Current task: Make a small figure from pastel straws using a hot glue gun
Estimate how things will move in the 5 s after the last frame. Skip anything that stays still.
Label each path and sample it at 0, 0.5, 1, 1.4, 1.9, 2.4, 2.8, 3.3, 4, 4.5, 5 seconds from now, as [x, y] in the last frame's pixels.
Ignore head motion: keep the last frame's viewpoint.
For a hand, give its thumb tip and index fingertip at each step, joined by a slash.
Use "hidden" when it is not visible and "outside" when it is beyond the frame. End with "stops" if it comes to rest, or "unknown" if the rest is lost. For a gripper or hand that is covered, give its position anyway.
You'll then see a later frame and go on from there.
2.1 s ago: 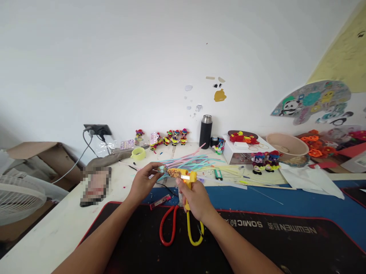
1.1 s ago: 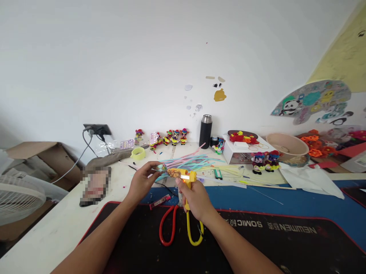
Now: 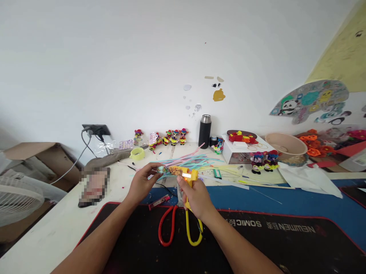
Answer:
yellow hot glue gun: [187, 177] [187, 178] [187, 177] [187, 177] [186, 178] [179, 183] [203, 207] [216, 213] [209, 223] [208, 218] [208, 218]
small mint green straw piece: [161, 170] [161, 169] [161, 169] [161, 169] [160, 169] [161, 169] [160, 169] [162, 169] [163, 169] [165, 170] [168, 172]
left hand: [163, 173]/[163, 166] [163, 172]/[163, 166] [163, 173]/[163, 167] [162, 173]/[162, 166] [161, 172]/[162, 165] [162, 172]/[162, 166] [161, 170]/[162, 166] [162, 171]/[164, 166] [163, 172]/[165, 166] [164, 174]/[167, 168] [166, 175]/[170, 170]
right hand: [176, 175]/[181, 192] [176, 175]/[182, 193] [176, 176]/[182, 194] [176, 175]/[182, 193] [176, 175]/[181, 192] [188, 172]/[184, 183] [220, 182]/[212, 193] [231, 185]/[219, 198] [227, 195]/[234, 206] [196, 181]/[204, 179] [196, 181]/[201, 179]

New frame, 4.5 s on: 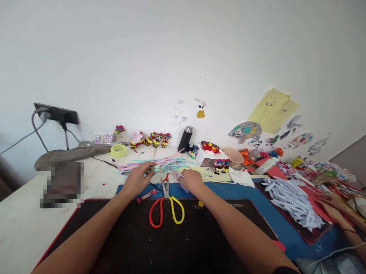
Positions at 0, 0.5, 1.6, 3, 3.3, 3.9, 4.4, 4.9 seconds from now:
small mint green straw piece: [156, 167] [158, 169] [158, 171] [159, 171] [162, 174] [158, 173] [154, 171] [155, 171]
small lavender straw piece with tails: [181, 183] hidden hidden [176, 184] [172, 178] [165, 180] [164, 175] [163, 174]
left hand: [155, 171]/[157, 166] [156, 172]/[158, 168] [157, 174]/[160, 169] [158, 174]/[159, 169] [164, 178]/[161, 173] [163, 179]/[159, 172] [159, 175]/[155, 169] [158, 176]/[156, 169]
right hand: [178, 178]/[183, 177] [177, 179]/[180, 178] [180, 179]/[180, 180] [179, 181]/[178, 184] [174, 175]/[172, 180] [164, 175]/[163, 181] [163, 173]/[163, 178] [158, 175]/[161, 178]

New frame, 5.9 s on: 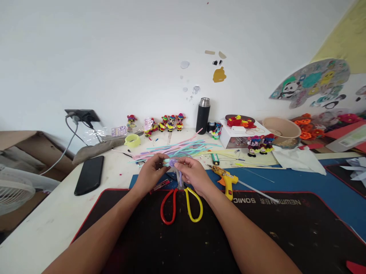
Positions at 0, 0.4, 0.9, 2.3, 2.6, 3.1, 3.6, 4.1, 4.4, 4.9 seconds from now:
left hand: [170, 166]/[169, 159] [170, 167]/[169, 160] [172, 169]/[174, 158] [170, 162]/[171, 159] [173, 165]/[174, 161] [174, 167]/[175, 161] [174, 166]/[176, 161] [174, 164]/[175, 161] [170, 161]/[172, 158] [170, 161]/[172, 159]
right hand: [174, 164]/[177, 165] [173, 164]/[177, 166] [173, 164]/[179, 168] [171, 164]/[175, 168] [172, 163]/[176, 169] [172, 165]/[178, 170] [171, 165]/[178, 171] [170, 164]/[178, 172] [170, 164]/[177, 173] [170, 165]/[174, 172]

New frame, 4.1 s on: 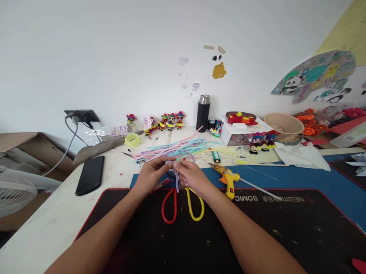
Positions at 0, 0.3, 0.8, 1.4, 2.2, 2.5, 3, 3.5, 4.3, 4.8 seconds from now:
small lavender straw piece with tails: [174, 166] [172, 163] [172, 163] [171, 162] [175, 168] [175, 166] [175, 166] [174, 166] [170, 159] [171, 161]
left hand: [174, 163]/[175, 160] [170, 159]/[173, 157] [170, 160]/[173, 158] [169, 160]/[172, 158] [174, 162]/[174, 159] [175, 164]/[175, 161] [173, 161]/[176, 161] [173, 161]/[176, 161] [172, 162]/[173, 159] [169, 162]/[168, 156]

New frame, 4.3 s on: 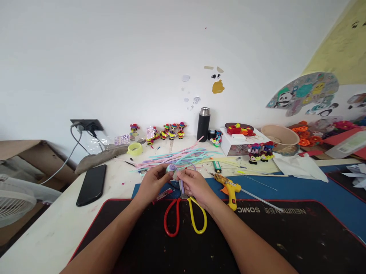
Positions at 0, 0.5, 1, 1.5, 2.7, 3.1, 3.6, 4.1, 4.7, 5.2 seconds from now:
small mint green straw piece: [169, 169] [168, 169] [167, 171] [167, 172] [169, 177] [170, 177] [173, 178] [173, 174] stops
small lavender straw piece with tails: [173, 169] [174, 170] [174, 173] [174, 175] [177, 176] [178, 175] [179, 178] [178, 174] stops
left hand: [175, 172]/[176, 168] [172, 171]/[170, 165] [171, 173]/[169, 169] [170, 174]/[169, 171] [170, 177]/[173, 177] [172, 178]/[174, 176] [176, 182]/[175, 178] [178, 179]/[172, 174] [176, 173]/[173, 171] [178, 177]/[179, 172]
right hand: [176, 171]/[179, 179] [175, 178]/[177, 185] [173, 184]/[175, 189] [173, 184]/[174, 190] [180, 176]/[181, 182] [181, 173]/[180, 177] [181, 172]/[180, 177] [180, 171]/[178, 176] [176, 173]/[177, 180] [179, 176]/[179, 182]

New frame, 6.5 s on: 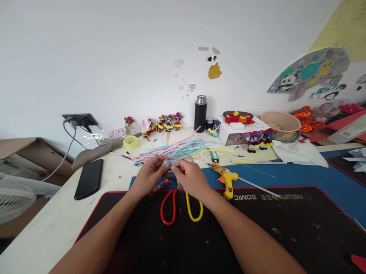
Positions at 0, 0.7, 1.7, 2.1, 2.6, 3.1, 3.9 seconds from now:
small mint green straw piece: [166, 163] [168, 165] [167, 171] [167, 172] [167, 172] [167, 172] [165, 170]
left hand: [171, 165]/[170, 161] [172, 167]/[173, 162] [170, 176]/[178, 166] [172, 176]/[178, 167] [171, 175]/[177, 168] [170, 176]/[177, 169] [171, 173]/[176, 164]

